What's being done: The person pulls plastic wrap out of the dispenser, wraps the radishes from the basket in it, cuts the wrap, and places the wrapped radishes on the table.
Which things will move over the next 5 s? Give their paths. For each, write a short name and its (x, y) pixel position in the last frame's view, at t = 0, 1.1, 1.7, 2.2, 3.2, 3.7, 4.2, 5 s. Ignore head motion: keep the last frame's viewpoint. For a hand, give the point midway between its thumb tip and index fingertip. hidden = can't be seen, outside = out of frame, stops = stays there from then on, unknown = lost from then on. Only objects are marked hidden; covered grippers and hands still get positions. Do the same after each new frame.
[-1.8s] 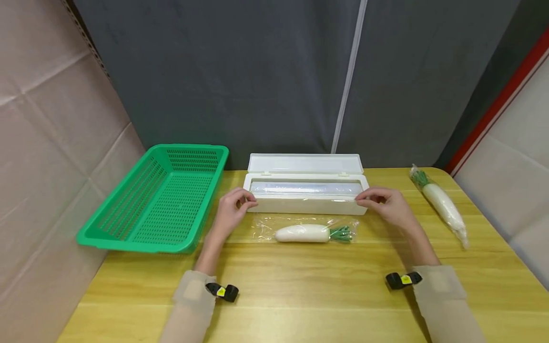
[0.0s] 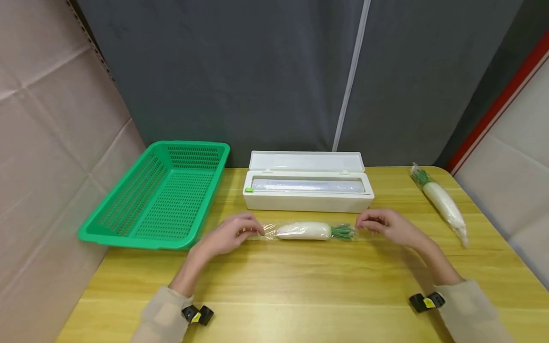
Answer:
white radish with green leaves: (312, 231) (312, 231) (312, 231) (312, 231) (312, 229) (312, 226) (313, 217) (316, 204)
clear plastic wrap sheet: (308, 230) (309, 231) (308, 229) (309, 230) (310, 229) (311, 226) (312, 217) (316, 204)
left hand: (259, 237) (262, 239) (264, 240) (268, 228) (273, 232) (271, 230) (269, 227) (273, 215)
right hand: (361, 227) (358, 235) (359, 236) (353, 225) (345, 231) (348, 228) (351, 214) (360, 194)

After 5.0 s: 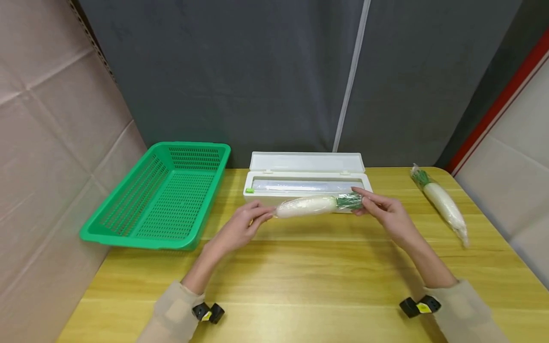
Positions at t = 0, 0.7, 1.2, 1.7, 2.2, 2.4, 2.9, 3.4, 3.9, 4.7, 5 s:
white radish with green leaves: (316, 205) (316, 201) (316, 201) (315, 197) (313, 198) (314, 198) (316, 202) (315, 215) (311, 211) (318, 196) (320, 194)
clear plastic wrap sheet: (316, 205) (316, 201) (316, 201) (315, 197) (313, 198) (314, 198) (316, 202) (315, 215) (311, 211) (318, 196) (320, 194)
left hand: (273, 215) (273, 214) (266, 212) (264, 203) (263, 202) (265, 203) (274, 207) (295, 221) (303, 227) (313, 214) (315, 209)
right hand: (359, 194) (361, 198) (364, 199) (369, 195) (366, 195) (365, 190) (360, 193) (350, 192) (340, 181) (320, 200) (322, 197)

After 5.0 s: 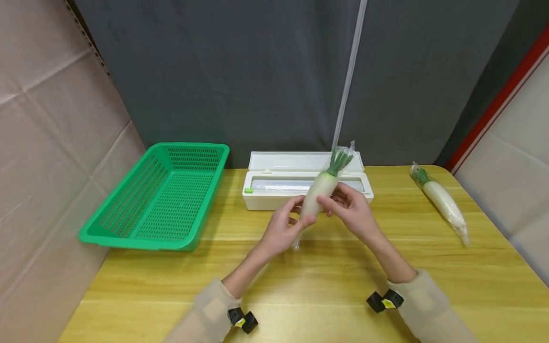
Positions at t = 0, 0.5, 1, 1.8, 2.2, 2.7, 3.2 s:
white radish with green leaves: (319, 193) (330, 188) (345, 184) (374, 181) (387, 184) (395, 192) (401, 194)
clear plastic wrap sheet: (319, 193) (330, 188) (345, 184) (374, 181) (387, 184) (395, 192) (401, 194)
left hand: (314, 209) (301, 201) (285, 193) (264, 187) (257, 187) (253, 188) (248, 188)
right hand: (321, 196) (332, 188) (347, 182) (375, 176) (389, 178) (397, 188) (403, 196)

